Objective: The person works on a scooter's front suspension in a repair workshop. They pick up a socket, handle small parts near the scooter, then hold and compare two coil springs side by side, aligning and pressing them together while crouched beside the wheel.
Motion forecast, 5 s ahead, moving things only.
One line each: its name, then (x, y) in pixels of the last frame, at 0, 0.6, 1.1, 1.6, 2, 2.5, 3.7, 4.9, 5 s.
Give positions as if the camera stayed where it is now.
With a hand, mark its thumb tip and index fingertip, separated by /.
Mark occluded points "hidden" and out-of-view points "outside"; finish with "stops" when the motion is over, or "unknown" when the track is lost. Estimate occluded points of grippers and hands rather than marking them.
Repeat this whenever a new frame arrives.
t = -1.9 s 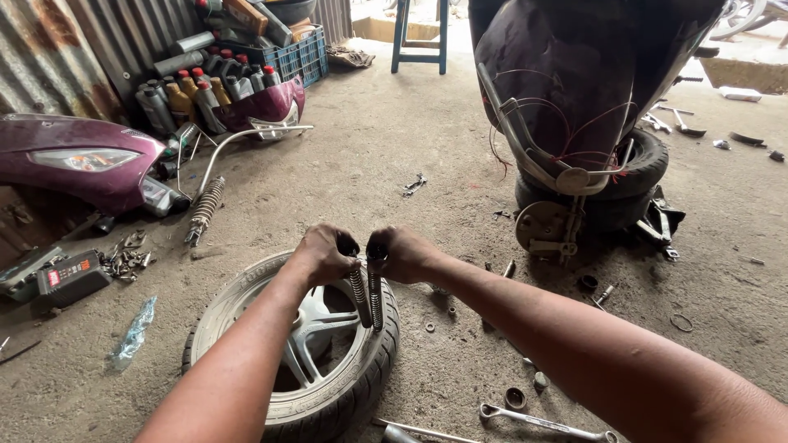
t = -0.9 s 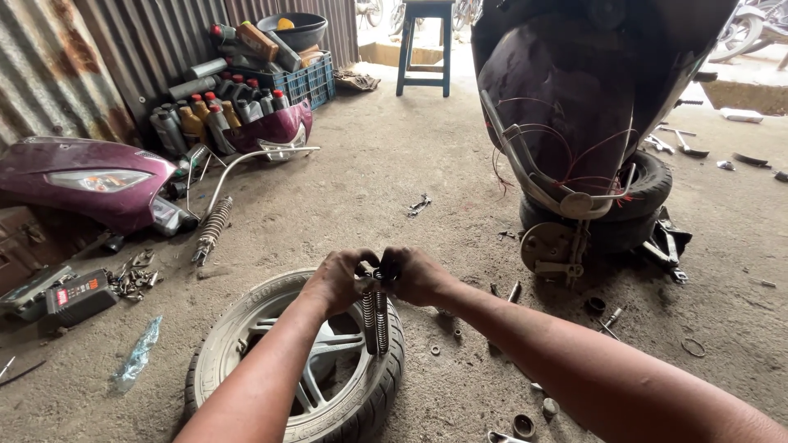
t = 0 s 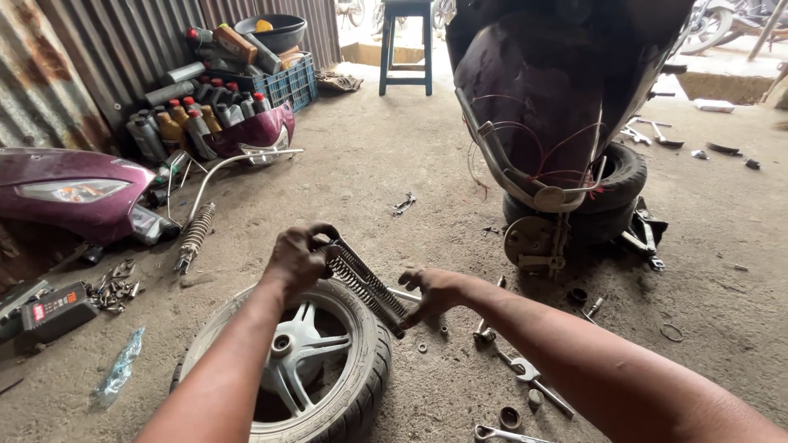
metal coil spring: (362, 293) (377, 276) (391, 276) (411, 280) (430, 276) (452, 273) (462, 279) (460, 271) (459, 271)
metal coil spring: (369, 279) (382, 265) (395, 266) (415, 270) (435, 266) (457, 264) (466, 268) (464, 260) (463, 260)
left hand: (336, 251)/(337, 230) (337, 241)/(339, 237) (343, 236)/(350, 246) (369, 260)/(372, 249) (389, 255)/(391, 244) (412, 247)/(413, 242) (426, 253)/(423, 251) (415, 245)/(423, 235) (413, 247)/(422, 234)
right hand: (404, 325)/(401, 285) (434, 310)/(433, 305) (451, 308)/(451, 302) (468, 309)/(468, 301) (486, 306)/(482, 298) (518, 308)/(510, 298) (523, 324)/(510, 305) (525, 313)/(507, 290) (526, 314)/(510, 291)

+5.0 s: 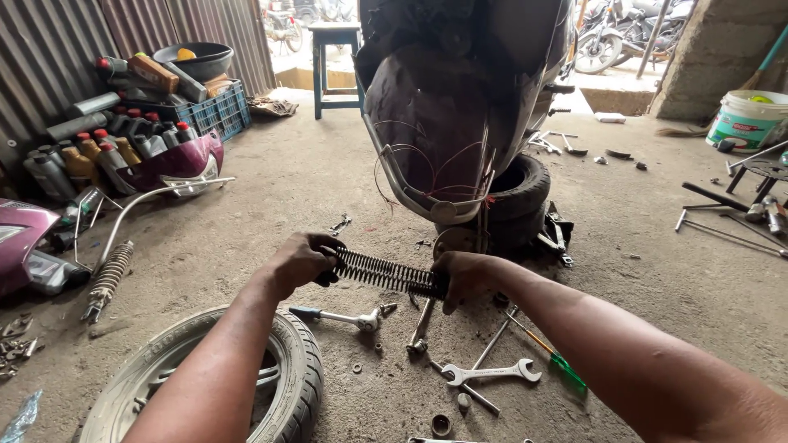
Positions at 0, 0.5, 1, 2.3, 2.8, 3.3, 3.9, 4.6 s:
left hand: (335, 258)/(345, 245) (344, 259)/(347, 251) (344, 259)/(346, 248) (347, 260)/(347, 255) (346, 266)/(346, 253) (343, 277)/(346, 254) stops

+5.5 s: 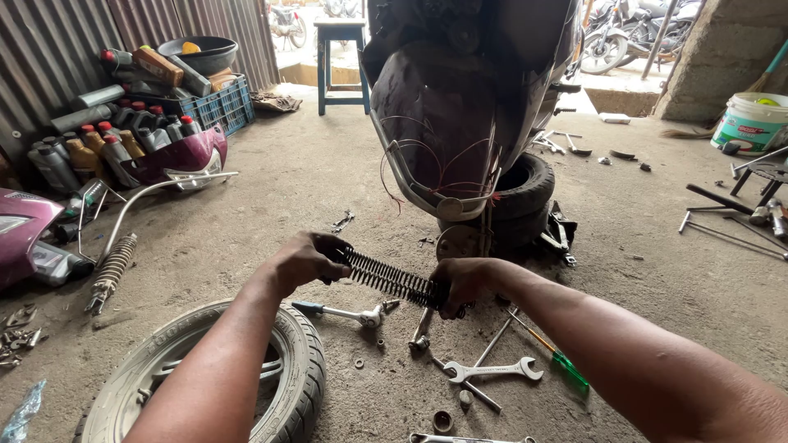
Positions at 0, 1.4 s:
metal coil spring: (388, 283) (286, 345)
metal coil spring: (392, 274) (324, 329)
left hand: (348, 271)/(353, 251) (291, 304)/(296, 273)
right hand: (443, 316)/(432, 305) (303, 315)/(305, 308)

